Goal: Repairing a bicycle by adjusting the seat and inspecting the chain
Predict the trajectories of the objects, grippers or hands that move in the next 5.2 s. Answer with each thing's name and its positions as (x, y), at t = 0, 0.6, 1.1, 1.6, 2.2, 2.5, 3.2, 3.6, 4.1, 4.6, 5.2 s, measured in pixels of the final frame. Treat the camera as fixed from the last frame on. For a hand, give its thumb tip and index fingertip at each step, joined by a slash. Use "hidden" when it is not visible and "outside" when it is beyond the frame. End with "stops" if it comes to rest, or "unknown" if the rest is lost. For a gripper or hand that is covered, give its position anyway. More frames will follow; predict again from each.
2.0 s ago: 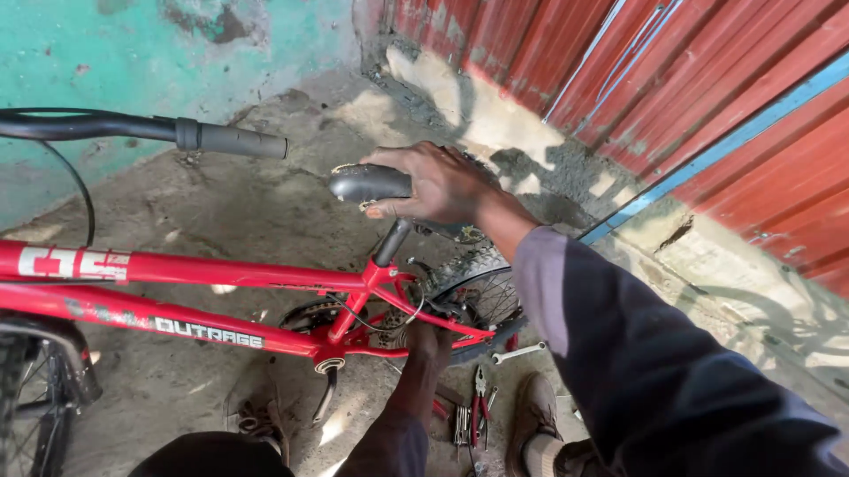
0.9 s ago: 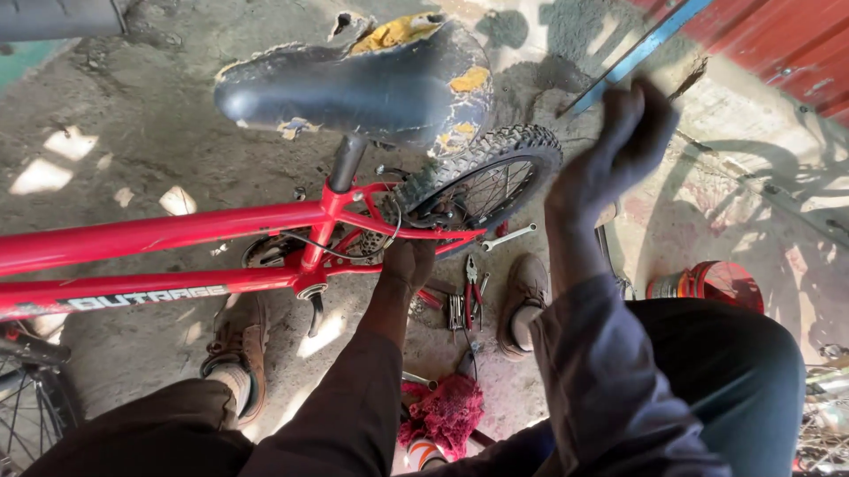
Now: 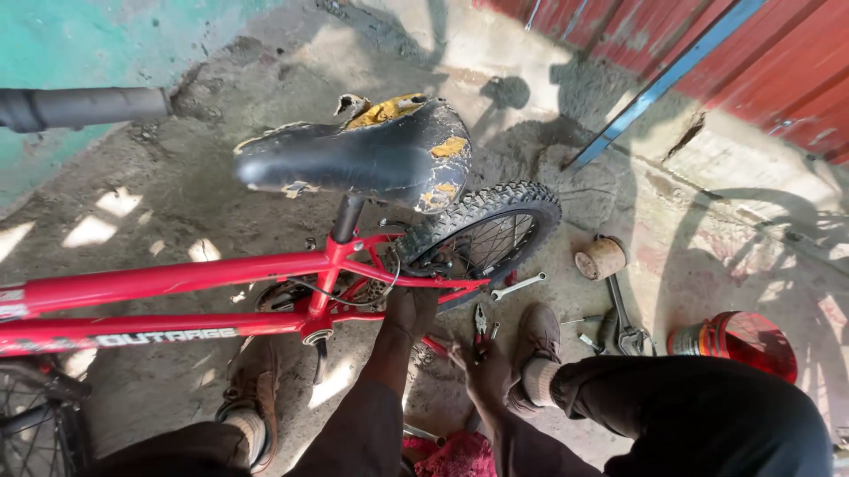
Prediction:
red bicycle: (272, 266) (288, 257) (263, 270) (270, 270) (274, 274) (270, 276) (273, 281) (277, 285) (291, 279) (290, 282) (283, 277)
folding hex key multi-tool: (459, 344) (457, 333) (457, 336) (456, 323) (443, 332) (444, 329) (446, 331) (453, 331) (444, 332) (459, 308) (456, 338)
left hand: (418, 273)/(425, 257) (406, 264)/(416, 259) (390, 267)/(405, 260) (399, 279)/(410, 273) (417, 282)/(431, 298) (413, 285)/(428, 301) (424, 291)/(432, 305) (432, 295)/(438, 305) (431, 290)/(442, 299) (428, 289)/(443, 294) (421, 283)/(434, 296)
right hand: (459, 349)/(472, 353) (472, 305)/(457, 296) (476, 301)/(469, 307) (480, 299)/(461, 303) (457, 296)/(443, 307) (456, 296)/(441, 304) (450, 303)/(442, 307) (462, 298)/(446, 307) (450, 307)/(449, 317) (440, 318)/(462, 302) (447, 315)/(441, 313)

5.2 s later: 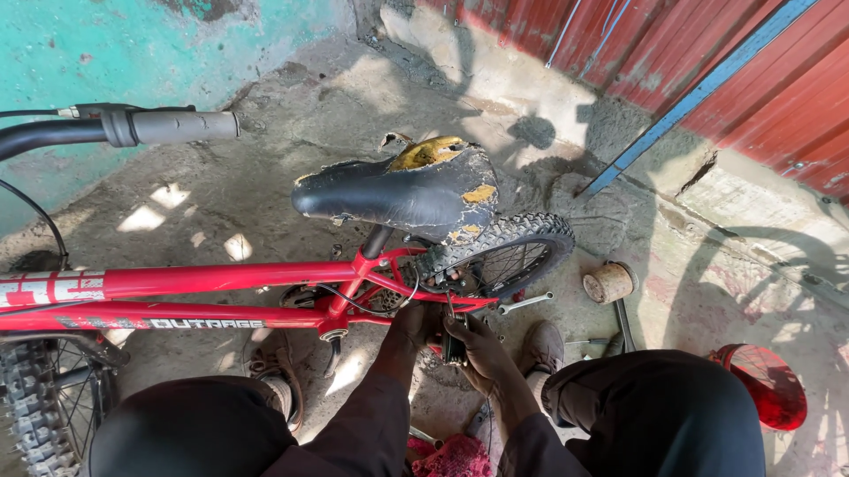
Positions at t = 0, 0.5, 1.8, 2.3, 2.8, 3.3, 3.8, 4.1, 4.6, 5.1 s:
folding hex key multi-tool: (454, 342) (462, 322) (460, 338) (458, 322) (453, 315) (445, 333) (464, 340) (460, 341) (458, 321) (458, 319)
left hand: (429, 290)/(440, 304) (428, 295)/(439, 289) (426, 291)/(441, 294) (426, 290)/(439, 289) (423, 289)/(435, 285) (432, 296)/(438, 293) (427, 283)/(438, 282) stops
right hand: (447, 319)/(442, 318) (451, 310)/(450, 313) (468, 310)/(451, 300) (451, 313)/(450, 296) (439, 317)/(447, 292) (451, 314)/(443, 306) (466, 311)/(460, 318) (451, 312)/(448, 313) stops

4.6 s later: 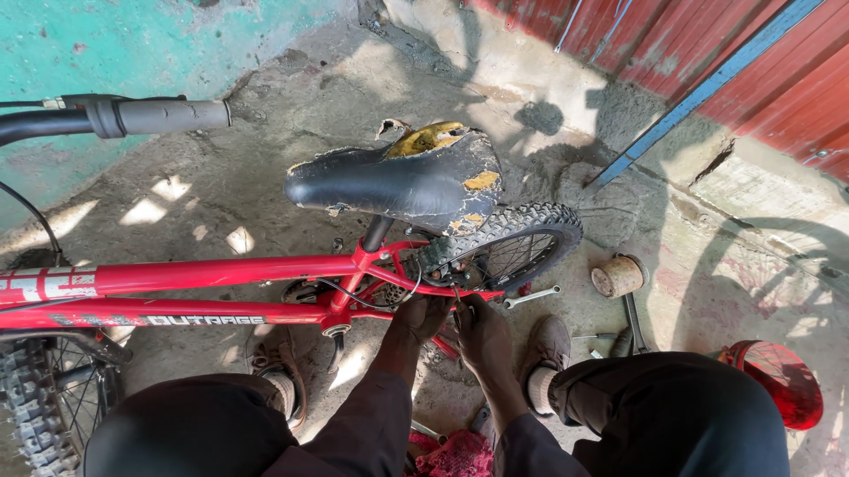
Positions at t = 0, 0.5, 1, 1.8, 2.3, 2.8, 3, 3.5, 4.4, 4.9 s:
folding hex key multi-tool: (459, 318) (459, 316) (461, 315) (460, 314) (457, 333) (455, 331) (460, 315) (457, 338) (451, 330) (445, 326)
left hand: (428, 283)/(437, 281) (430, 284)/(438, 282) (430, 284)/(439, 280) (430, 286)/(439, 282) (428, 286)/(442, 303) (429, 285)/(443, 301) (429, 285)/(443, 301) (433, 284)/(444, 294) (427, 281)/(441, 293) (420, 285)/(438, 291)
right hand: (461, 306)/(458, 313) (457, 306)/(455, 312) (457, 304)/(457, 311) (456, 303)/(458, 309) (467, 298)/(444, 306) (463, 296)/(451, 312) (435, 311)/(460, 306) (444, 304)/(441, 314) (456, 297)/(440, 308) (446, 299)/(447, 316)

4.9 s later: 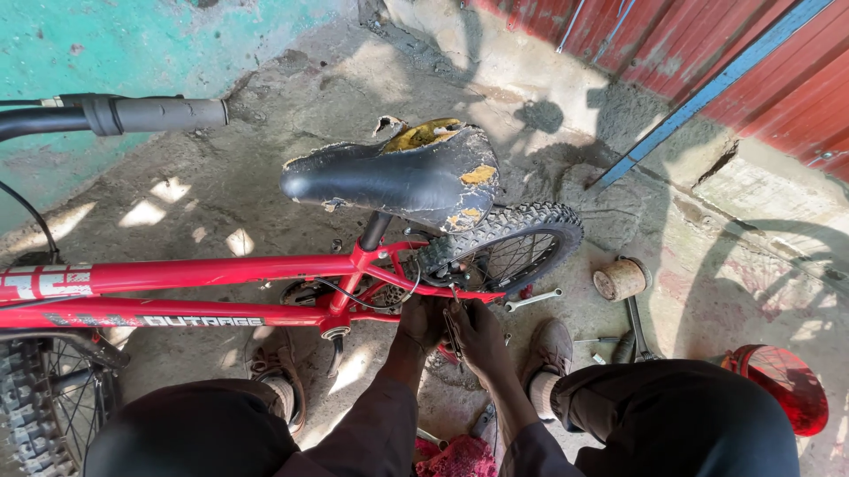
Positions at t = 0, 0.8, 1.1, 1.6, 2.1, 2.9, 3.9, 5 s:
red bicycle: (300, 268) (301, 278) (297, 277) (296, 269) (297, 258) (304, 269) (312, 252) (316, 262)
folding hex key multi-tool: (452, 331) (455, 319) (456, 314) (459, 309) (457, 307) (463, 310) (464, 303) (458, 303)
left hand: (427, 289)/(445, 295) (436, 290)/(447, 288) (440, 291)/(451, 290) (447, 294)/(455, 293) (417, 307)/(407, 327) (408, 229)/(398, 240) (409, 308)/(422, 317) (437, 278)/(448, 278)
right hand: (453, 304)/(454, 321) (440, 319)/(459, 326) (435, 326)/(444, 328) (440, 324)/(441, 325) (436, 317)/(442, 325) (442, 319)/(450, 324) (446, 315)/(451, 315) (438, 296)/(455, 310)

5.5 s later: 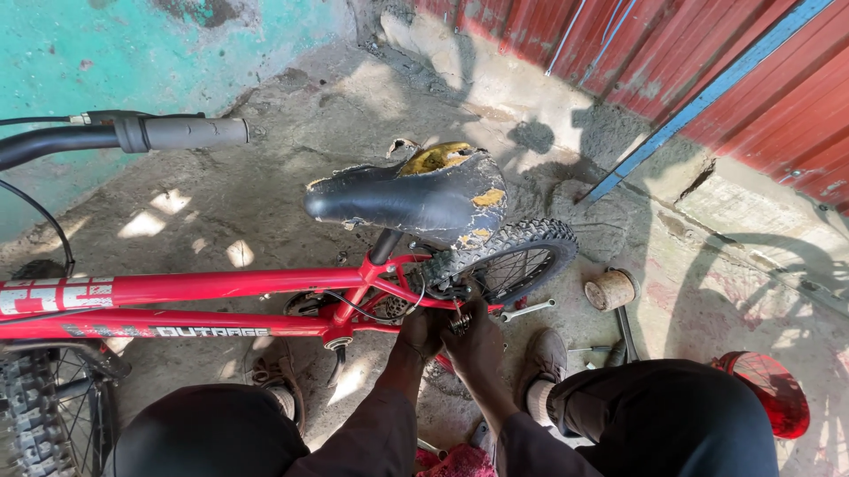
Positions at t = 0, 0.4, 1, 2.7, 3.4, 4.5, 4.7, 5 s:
red bicycle: (309, 280) (308, 284) (303, 284) (301, 269) (287, 274) (282, 278) (289, 277) (298, 276)
left hand: (430, 300)/(445, 302) (441, 305)/(450, 309) (440, 300)/(449, 305) (440, 246)/(469, 237) (444, 278)/(461, 269) (435, 283)/(441, 283) (441, 283)/(441, 285) (446, 274)/(437, 276)
right hand: (442, 327)/(462, 314) (437, 324)/(453, 320) (442, 319)/(445, 318) (429, 328)/(441, 312) (428, 327)/(439, 316) (430, 317)/(441, 317) (432, 319)/(438, 320) (431, 321)/(438, 324)

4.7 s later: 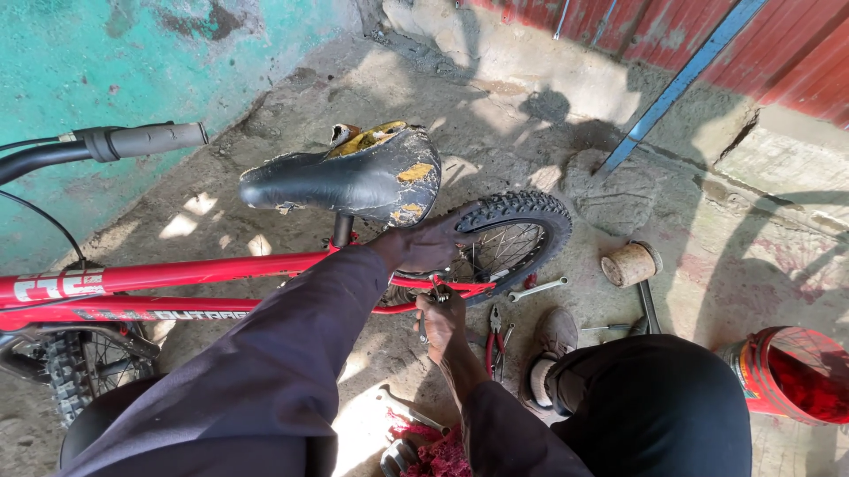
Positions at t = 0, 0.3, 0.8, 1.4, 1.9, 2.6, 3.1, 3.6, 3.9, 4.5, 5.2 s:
red bicycle: (281, 264) (285, 262) (278, 259) (275, 260) (286, 264) (298, 270) (291, 274) (273, 270) (250, 264) (182, 276) (205, 254)
folding hex key multi-tool: (439, 294) (438, 298) (434, 298) (450, 319) (409, 418) (409, 418) hidden hidden hidden hidden hidden
left hand: (432, 261)/(432, 263) (431, 252)/(423, 254) (386, 283)/(377, 289) (368, 229)/(362, 223) (392, 228)/(380, 225) (262, 197)/(256, 203) (201, 245)/(213, 261) (176, 227)/(185, 223) (178, 188)/(192, 225) (156, 238)/(229, 207) (270, 205)/(278, 202)
right hand: (416, 296)/(423, 297) (418, 298)/(425, 301) (417, 300)/(425, 299) (438, 315)/(447, 318) (484, 258)/(472, 264) (460, 150)/(460, 158) (452, 154)/(444, 164) (430, 211)/(422, 210) (433, 226)/(436, 226) (271, 192)/(284, 152) (194, 91)/(195, 74)

